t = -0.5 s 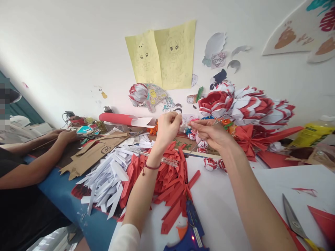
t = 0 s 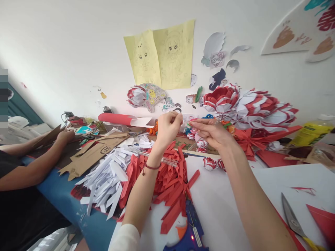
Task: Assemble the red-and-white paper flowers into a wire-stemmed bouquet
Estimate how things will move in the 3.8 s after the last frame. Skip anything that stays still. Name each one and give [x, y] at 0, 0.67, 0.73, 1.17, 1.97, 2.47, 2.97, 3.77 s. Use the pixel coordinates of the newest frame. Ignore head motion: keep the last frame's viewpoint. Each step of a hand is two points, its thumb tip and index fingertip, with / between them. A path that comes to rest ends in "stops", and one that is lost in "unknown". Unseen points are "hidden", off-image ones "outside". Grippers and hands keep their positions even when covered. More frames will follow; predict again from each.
bouquet of red-and-white paper flowers: [245, 109] [251, 110] [251, 110] [248, 107] [246, 108] [233, 111] [233, 110] [233, 115]
single red-and-white paper flower on wire stem: [137, 96] [138, 96] [138, 96] [134, 104] [146, 97] [169, 99] [148, 94] [168, 94]
left hand: [182, 114]/[181, 127] [184, 114]/[182, 127] [185, 114]/[182, 127] [187, 110]/[185, 120] [178, 107]/[176, 120] [192, 116]/[183, 128] [174, 112]/[172, 121] [192, 116]/[182, 129]
right hand: [191, 124]/[190, 123] [193, 125]/[192, 123] [193, 125]/[192, 123] [192, 122]/[193, 124] [194, 121]/[192, 126] [188, 130]/[191, 134] [183, 132]/[193, 136] [187, 129]/[195, 134]

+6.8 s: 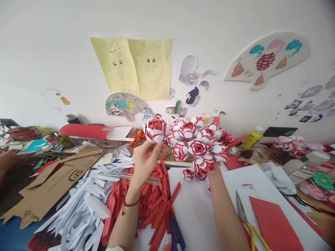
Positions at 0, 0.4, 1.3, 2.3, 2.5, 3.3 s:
bouquet of red-and-white paper flowers: hidden [194, 137] [186, 136] [183, 139] [182, 139] hidden
single red-and-white paper flower on wire stem: [155, 130] [154, 130] hidden [131, 150] [128, 152] [128, 131]

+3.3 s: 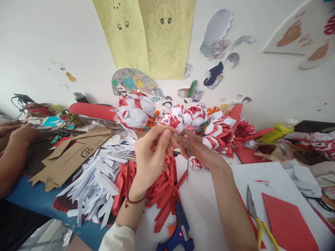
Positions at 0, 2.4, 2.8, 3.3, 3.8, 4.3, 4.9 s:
bouquet of red-and-white paper flowers: hidden [204, 125] [209, 120] [211, 121] [213, 119] [218, 120] [224, 122]
single red-and-white paper flower on wire stem: [135, 112] [152, 129] [117, 114] [120, 112] [124, 114] [121, 115] [119, 121]
left hand: [170, 131]/[177, 133] [182, 138]/[185, 137] [172, 129]/[175, 133] [168, 125]/[171, 130] [166, 123]/[167, 129] [170, 128]/[168, 129] [177, 132]/[173, 132]

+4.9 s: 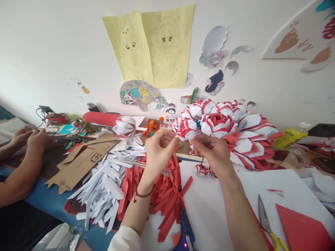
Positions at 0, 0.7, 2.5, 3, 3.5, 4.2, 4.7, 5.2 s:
bouquet of red-and-white paper flowers: [222, 127] [219, 127] [216, 131] [217, 131] [218, 131] [216, 129] [221, 131] [223, 135]
single red-and-white paper flower on wire stem: [125, 128] [127, 134] [135, 127] [137, 127] [134, 130] [129, 137] [107, 153] [72, 151]
left hand: [178, 137]/[175, 138] [182, 135]/[182, 137] [178, 137]/[179, 140] [176, 140]/[179, 142] [179, 133]/[179, 137] [188, 136]/[187, 139] [199, 151]/[201, 156] [198, 158]/[197, 162]

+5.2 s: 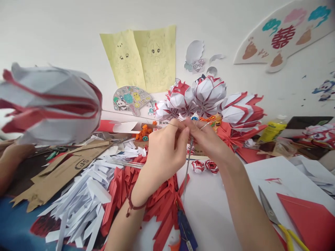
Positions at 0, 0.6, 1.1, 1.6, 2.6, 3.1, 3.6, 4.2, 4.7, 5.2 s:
bouquet of red-and-white paper flowers: [207, 103] [200, 105] [200, 105] [192, 108] [241, 105] [236, 110] [215, 121] [200, 128] [209, 145] [221, 141]
single red-and-white paper flower on wire stem: [52, 106] [73, 88] [72, 72] [92, 92] [46, 162] [55, 173] [125, 103] [186, 109] hidden hidden
left hand: [187, 130]/[187, 135] [183, 130]/[181, 139] [182, 131]/[180, 140] [182, 130]/[180, 140] [190, 129]/[187, 139] [178, 124]/[178, 133] [166, 143]/[163, 151] [193, 175]/[190, 177] [201, 199]/[200, 198] [217, 202]/[213, 198]
right hand: [183, 118]/[185, 137] [180, 119]/[188, 138] [176, 121]/[185, 138] [176, 119]/[183, 140] [202, 106]/[199, 124] [192, 109]/[196, 125] unknown

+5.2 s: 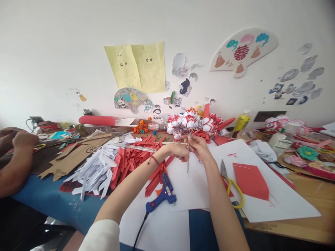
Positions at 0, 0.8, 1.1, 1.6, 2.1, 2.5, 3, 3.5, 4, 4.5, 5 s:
bouquet of red-and-white paper flowers: [188, 124] [193, 129] [193, 130] [194, 131] [194, 129] [197, 129] [193, 130] [193, 131] [193, 131] [194, 130] [194, 127]
left hand: [185, 162]/[183, 159] [187, 166]/[183, 166] [185, 165]/[181, 167] [186, 161]/[183, 166] [225, 162]/[227, 165] [234, 157]/[232, 156] [229, 144]/[230, 144] [231, 157]/[234, 158] [236, 163]/[236, 164] [241, 169]/[242, 171] [196, 144]/[198, 146]

